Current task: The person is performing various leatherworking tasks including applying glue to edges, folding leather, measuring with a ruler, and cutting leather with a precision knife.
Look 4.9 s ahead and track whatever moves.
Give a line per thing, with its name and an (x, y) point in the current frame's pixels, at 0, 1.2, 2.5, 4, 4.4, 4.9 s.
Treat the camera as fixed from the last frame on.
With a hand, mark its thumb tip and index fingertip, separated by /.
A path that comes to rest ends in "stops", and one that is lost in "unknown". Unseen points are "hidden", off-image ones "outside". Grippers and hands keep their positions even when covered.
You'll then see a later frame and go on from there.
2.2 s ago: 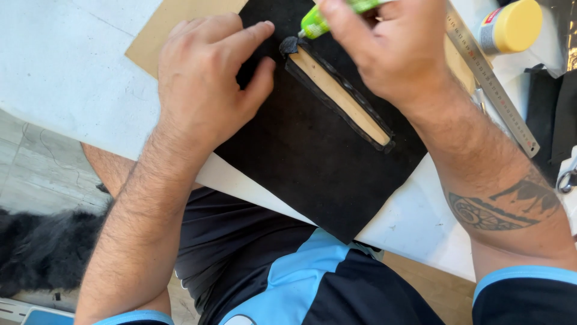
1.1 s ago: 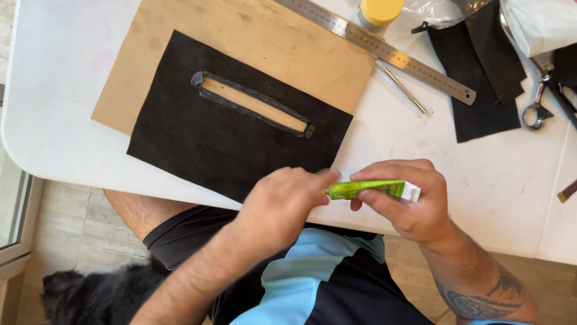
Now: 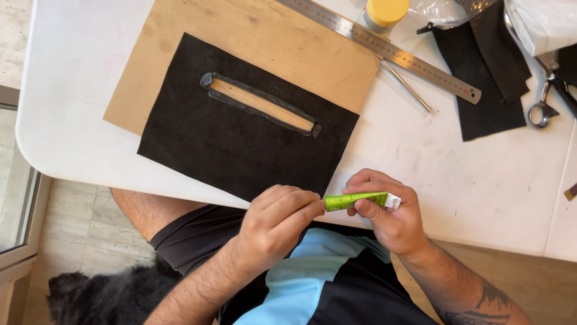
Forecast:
black leather panel with slot: (248, 122) (244, 147) (250, 145) stops
green glue tube: (361, 201) (454, 133) stops
left hand: (325, 207)/(326, 206) (220, 167)/(190, 119) (116, 137)/(106, 146) (205, 157)/(188, 130) (188, 153)/(184, 126) (154, 136)/(172, 119)
right hand: (353, 203)/(348, 190) (331, 120)/(320, 111) (362, 79)/(362, 83) (232, 125)/(235, 114) (198, 118)/(198, 109) (191, 116)/(191, 114)

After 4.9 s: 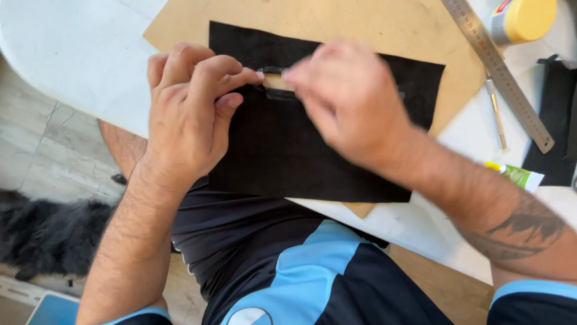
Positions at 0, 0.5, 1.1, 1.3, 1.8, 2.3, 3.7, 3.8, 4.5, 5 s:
black leather panel with slot: (302, 126) (302, 126) (302, 126) (302, 126) (302, 126) (302, 126) (302, 21) (296, 67) (326, 118) (335, 124)
left hand: (240, 91)/(254, 70) (230, 82)/(218, 55) (287, 149)/(273, 78) (271, 142)/(264, 74) (294, 162)/(274, 56) (280, 161)/(247, 55) (161, 199)/(136, 142) (182, 152)/(160, 116) (260, 60)/(234, 23) (257, 71)/(222, 42)
right hand: (290, 77)/(286, 73) (296, 187)/(288, 159) (397, 156)/(397, 109) (402, 146)/(397, 106) (371, 175)/(398, 88) (393, 181)/(423, 90) (492, 146)/(429, 104) (434, 118)/(433, 108) (419, 153)/(447, 127) (429, 155)/(469, 103)

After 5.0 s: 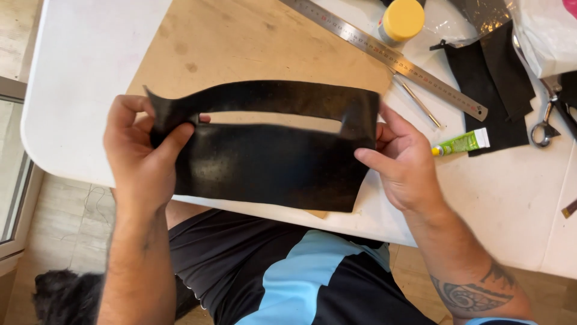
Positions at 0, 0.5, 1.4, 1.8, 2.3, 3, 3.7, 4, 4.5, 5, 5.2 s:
black leather panel with slot: (266, 149) (270, 154) (260, 133) stops
left hand: (190, 127)/(155, 116) (187, 154)/(157, 131) (224, 130)/(210, 85) (199, 133)/(165, 89) (200, 145)/(176, 98) (190, 140)/(171, 96) (191, 141)/(171, 96) (191, 142)/(173, 97) (210, 146)/(174, 98) (206, 135)/(175, 85) (199, 137)/(161, 89)
right hand: (355, 154)/(373, 104) (352, 145)/(352, 112) (272, 145)/(286, 70) (290, 141)/(312, 69) (274, 170)/(287, 93) (248, 213)/(230, 132) (243, 210)/(215, 139) (305, 229)/(279, 161) (291, 150)/(298, 80) (296, 157)/(305, 79) (304, 154)/(321, 80)

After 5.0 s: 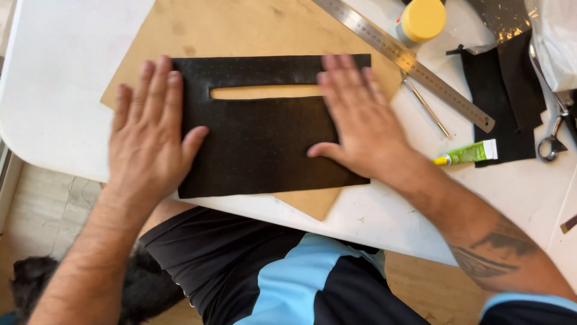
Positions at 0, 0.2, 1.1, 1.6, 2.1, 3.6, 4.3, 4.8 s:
black leather panel with slot: (272, 125) (272, 125) (272, 125) (272, 125) (272, 125) (273, 109) (277, 101) (267, 105)
left hand: (207, 123)/(175, 65) (199, 125)/(159, 68) (261, 132)/(246, 70) (266, 132)/(251, 69) (188, 107)/(137, 64) (200, 85)/(166, 43) (206, 83)/(171, 32) (169, 69)/outside
right hand: (302, 151)/(318, 68) (311, 149)/(335, 71) (265, 173)/(260, 86) (306, 164)/(320, 90) (358, 120)/(380, 79) (349, 78)/(382, 45) (358, 63)/(387, 30) (362, 48)/outside

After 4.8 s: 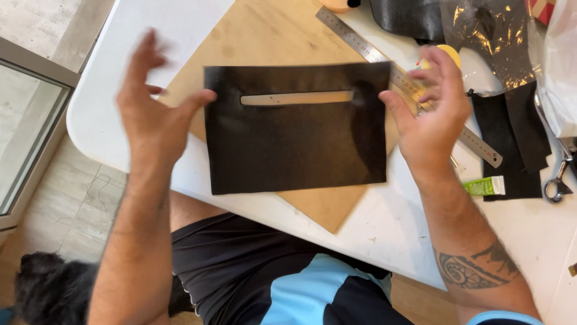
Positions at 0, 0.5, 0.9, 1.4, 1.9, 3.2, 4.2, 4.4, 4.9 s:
left hand: (216, 95)/(162, 37) (231, 127)/(195, 71) (242, 142)/(218, 88) (228, 131)/(202, 84) unknown
right hand: (380, 92)/(427, 52) (328, 151)/(353, 86) (333, 156)/(359, 92) (316, 154)/(330, 90) (432, 202)/(450, 178) (472, 202)/(489, 189) (418, 184)/(426, 169) (387, 163)/(396, 141) (433, 195)/(440, 181)

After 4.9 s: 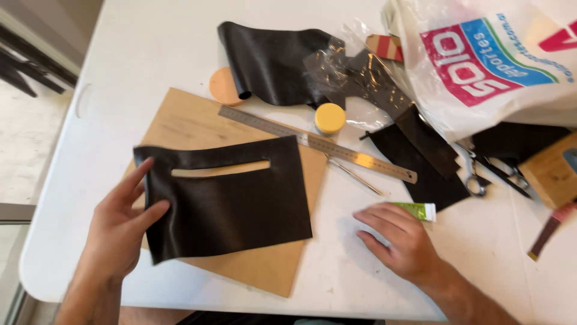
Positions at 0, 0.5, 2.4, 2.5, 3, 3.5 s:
black leather panel with slot: (230, 199) hidden (268, 48) stops
green glue tube: (415, 211) (415, 211) (415, 211) (415, 203) (393, 183) (393, 183)
crocodile-textured black leather scrap: (427, 143) (427, 143) (427, 143) (427, 143) (426, 137) (478, 152)
right hand: (355, 230)/(355, 216) (379, 217)/(380, 213) (366, 229)/(370, 215) (393, 215)/(393, 214) (450, 175)/(449, 180) (548, 121)/(543, 127)

